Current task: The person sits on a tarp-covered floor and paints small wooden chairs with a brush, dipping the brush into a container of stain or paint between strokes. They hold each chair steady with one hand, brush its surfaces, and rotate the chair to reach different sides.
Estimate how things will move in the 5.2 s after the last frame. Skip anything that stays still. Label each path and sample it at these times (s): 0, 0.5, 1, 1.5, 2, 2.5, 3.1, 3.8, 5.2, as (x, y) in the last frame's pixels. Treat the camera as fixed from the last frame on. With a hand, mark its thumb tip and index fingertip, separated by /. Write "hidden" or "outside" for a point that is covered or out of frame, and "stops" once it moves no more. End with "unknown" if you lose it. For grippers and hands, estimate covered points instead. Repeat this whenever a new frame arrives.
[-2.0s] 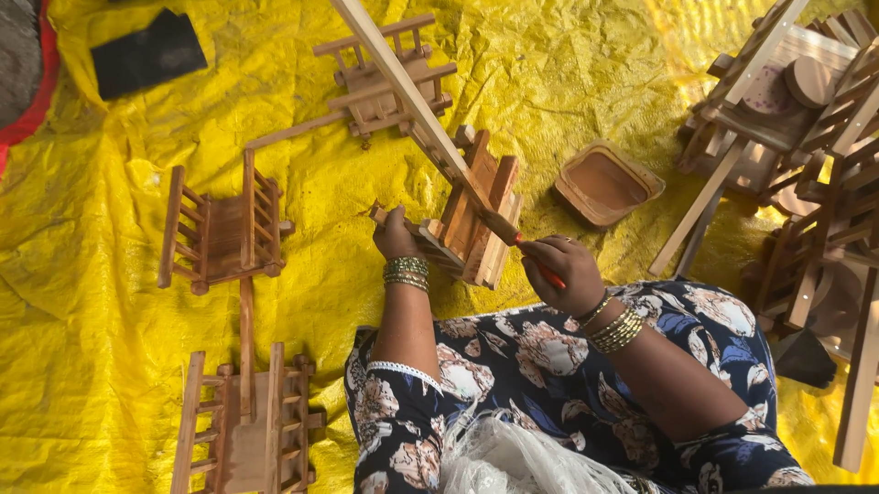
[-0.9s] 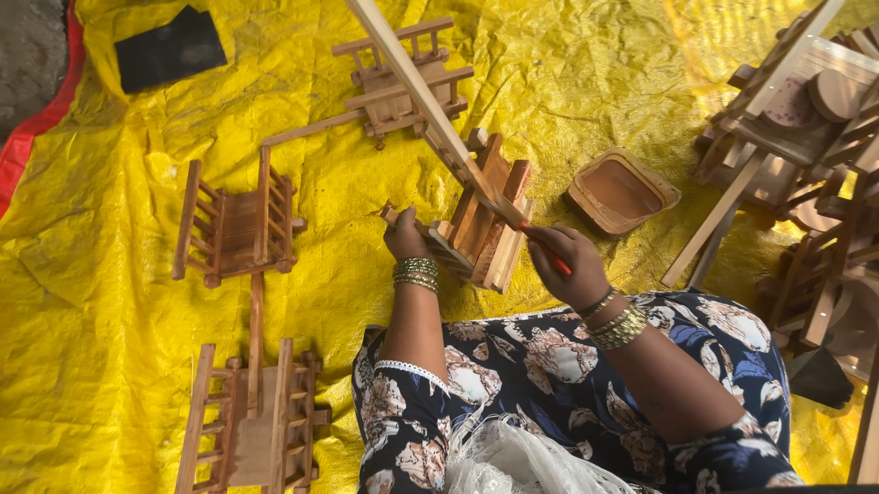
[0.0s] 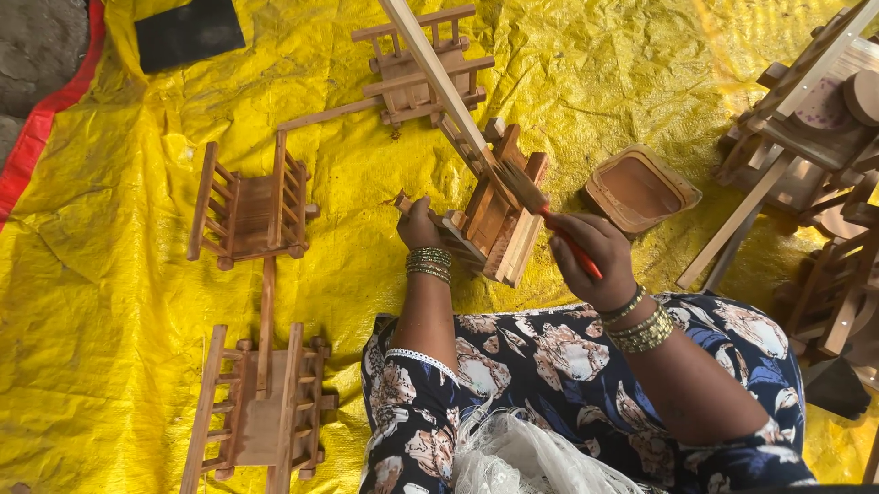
paintbrush with red handle: (545, 213) (550, 228) (543, 227) (529, 202) (513, 157) (509, 89) (544, 180) (569, 230) (546, 250)
left hand: (423, 194)/(423, 204) (419, 195)/(419, 200) (419, 196)/(418, 198) (424, 191)/(424, 198) (434, 191)/(437, 198) (435, 190)/(438, 199) (436, 190)/(438, 200) (440, 193)/(443, 203) (419, 206)/(420, 212)
right hand: (554, 241)/(552, 220) (551, 246)/(548, 227) (540, 246)/(537, 226) (536, 226)/(528, 208) (530, 190)/(521, 175) (541, 145)/(527, 118) (544, 205)/(533, 184) (576, 255)/(571, 237) (550, 272)/(543, 257)

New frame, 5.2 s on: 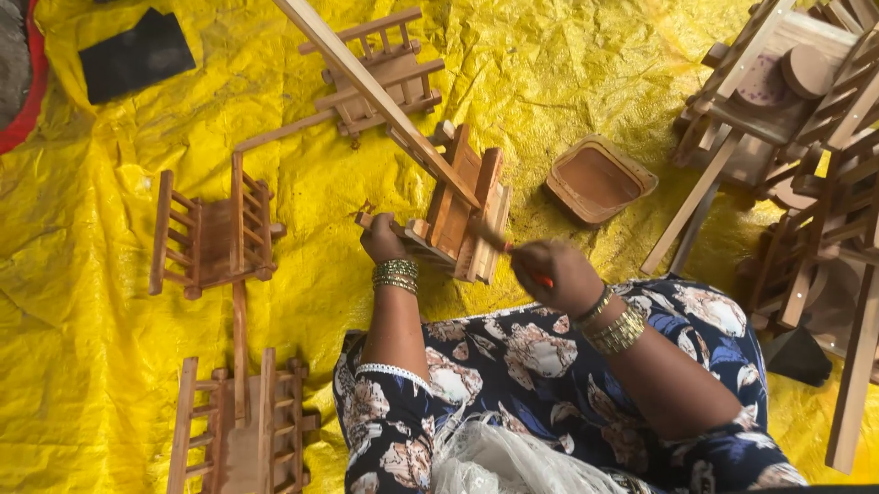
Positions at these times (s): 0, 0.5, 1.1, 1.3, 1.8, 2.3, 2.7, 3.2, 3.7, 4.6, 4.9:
small wooden cart with long pole: (453, 206) (459, 208) (466, 207) (467, 206) (467, 203) (461, 198) (460, 189) (448, 197) (433, 205) stops
paintbrush with red handle: (510, 248) (515, 270) (512, 238) (505, 281) (521, 253) (526, 252) (538, 242) (620, 195) (616, 200) (648, 212) (654, 212)
left hand: (386, 213)/(387, 219) (390, 217)/(390, 221) (396, 212)/(398, 218) (397, 212)/(399, 219) (400, 208)/(401, 216) (398, 197)/(380, 200) (407, 193)/(382, 204) (388, 202)/(373, 206) (368, 216)/(364, 211) (363, 217)/(355, 218) (367, 216)/(358, 219)
right hand: (516, 270)/(508, 256) (528, 282)/(516, 270) (519, 265)/(515, 258) (516, 287)/(511, 283) (526, 277)/(522, 275) (535, 276)/(527, 261) (545, 266)/(539, 249) (616, 200)/(623, 194) (615, 202)/(621, 197) (657, 210)/(657, 209) (664, 208)/(664, 205)

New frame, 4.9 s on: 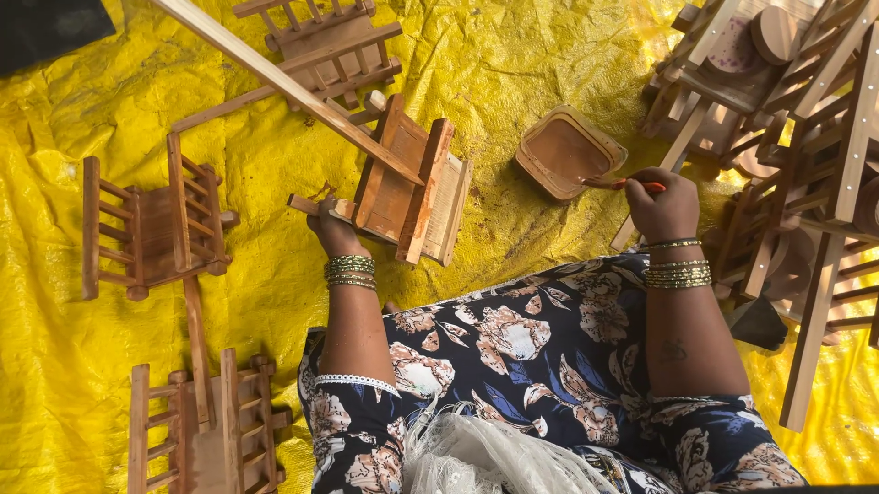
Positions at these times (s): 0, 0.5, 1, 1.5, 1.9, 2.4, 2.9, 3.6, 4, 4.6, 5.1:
paintbrush with red handle: (622, 184) (624, 175) (578, 177) (500, 223) (496, 202) (481, 200) (480, 222) (464, 262) (472, 237) (484, 228) (464, 264)
right hand: (632, 180)/(632, 177) (636, 173)/(637, 169) (610, 175)/(607, 181) (524, 227)/(512, 222) (510, 218)/(500, 208) (498, 216)/(490, 205) (494, 242)/(485, 234) (485, 269)/(475, 265) (489, 250)/(480, 246) (499, 233)/(490, 232) (479, 292)/(472, 275)

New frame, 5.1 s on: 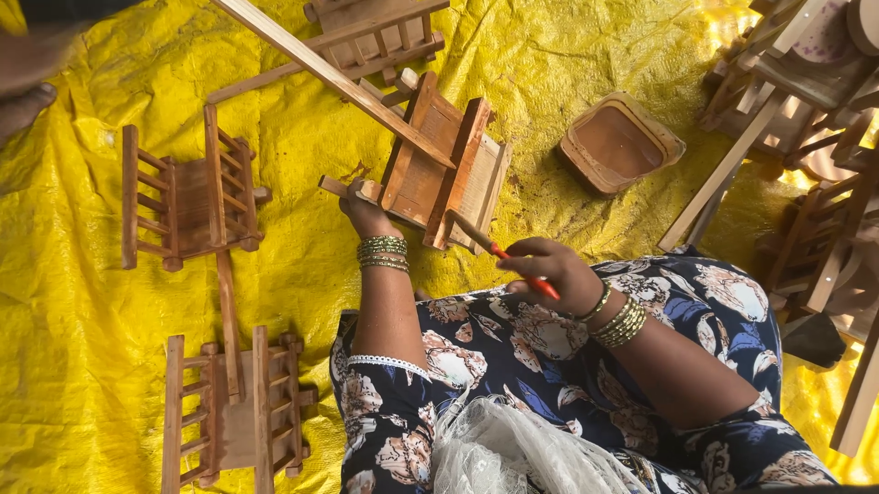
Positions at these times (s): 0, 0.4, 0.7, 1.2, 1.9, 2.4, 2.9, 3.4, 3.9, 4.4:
small wooden cart with long pole: (431, 163) (436, 162) (435, 165) (430, 169) (426, 168) (425, 168) (418, 160) (429, 158) (420, 153) (412, 155)
paintbrush with red handle: (499, 252) (526, 175) (540, 143) (515, 217) (502, 222) (525, 124) (504, 228) (492, 237) (496, 223) (519, 201)
left hand: (354, 180)/(351, 182) (359, 177)/(356, 178) (361, 180)/(354, 182) (353, 186)/(349, 187) (351, 189)/(348, 191) (347, 190)/(350, 187) (336, 189)/(359, 188) (349, 184)/(356, 192) (349, 179)/(358, 199) (342, 176)/(361, 178)
right hand: (513, 283)/(507, 264) (543, 171)/(539, 164) (546, 155)/(547, 146) (533, 225)/(525, 217) (516, 226)/(512, 222) (531, 141)/(528, 135) (527, 234)/(517, 230) (501, 249)/(498, 242) (516, 234)/(507, 228) (525, 216)/(521, 209)

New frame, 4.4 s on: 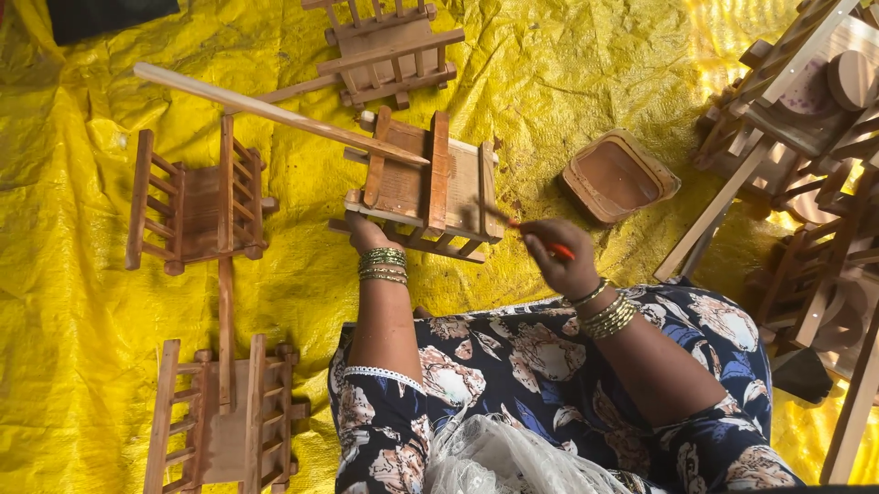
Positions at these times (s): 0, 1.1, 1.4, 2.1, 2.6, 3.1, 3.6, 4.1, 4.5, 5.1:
small wooden cart with long pole: (416, 176) (424, 187) (416, 186) (422, 191) (422, 188) (426, 189) (432, 189) (438, 186) (441, 189) (446, 185)
paintbrush with red handle: (519, 225) (504, 171) (486, 254) (497, 193) (516, 199) (488, 248) (533, 171) (520, 241) (537, 184) (535, 226)
left hand: (348, 191)/(365, 195) (333, 209)/(363, 197) (337, 210)/(359, 197) (346, 207)/(360, 201) (343, 204)/(362, 196) (343, 207)/(362, 199) (357, 200)/(361, 199) (362, 203)/(363, 203) (373, 202)/(362, 205) (379, 198)/(363, 204)
right hand: (525, 240)/(521, 232) (504, 183)/(500, 176) (500, 257)/(494, 254) (494, 201)/(491, 196) (521, 192)/(516, 194) (500, 254)/(494, 254) (535, 178)/(532, 175) (532, 243)/(525, 243) (539, 193)/(539, 189) (536, 224)/(536, 223)

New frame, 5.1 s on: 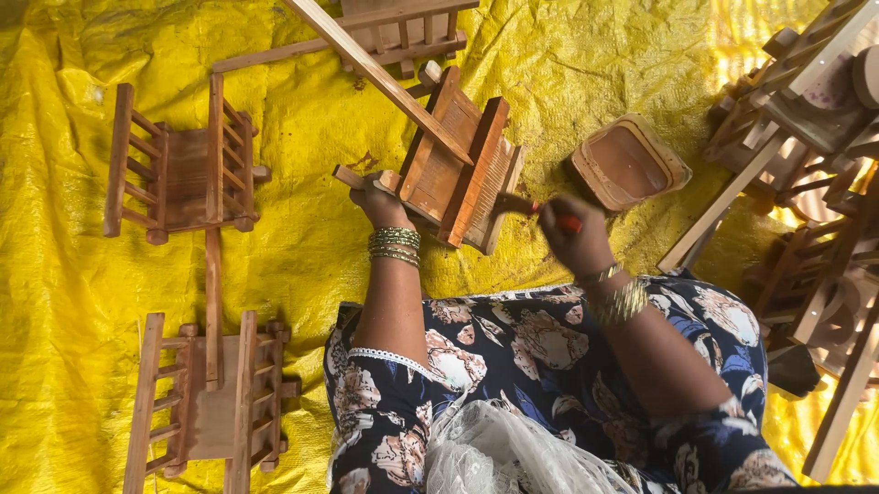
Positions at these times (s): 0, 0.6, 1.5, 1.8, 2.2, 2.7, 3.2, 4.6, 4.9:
small wooden cart with long pole: (446, 162) (436, 166) (429, 163) (434, 162) (443, 163) (446, 162) (449, 168) stops
paintbrush with red handle: (538, 210) (653, 178) (682, 197) (687, 184) (690, 192) (543, 206) (530, 220) (547, 172) (527, 240)
left hand: (375, 172)/(358, 177) (364, 176)/(353, 178) (351, 177)/(345, 181) (353, 175)/(351, 177) (365, 174)/(356, 176) (368, 175)/(356, 178) stops
right hand: (540, 208)/(539, 207) (643, 184)/(656, 181) (692, 186)/(694, 190) (685, 198)/(692, 189) (712, 187)/(704, 187) (562, 193)/(555, 195) (534, 221)/(539, 218) (553, 183)/(551, 178) (541, 253)/(537, 246)

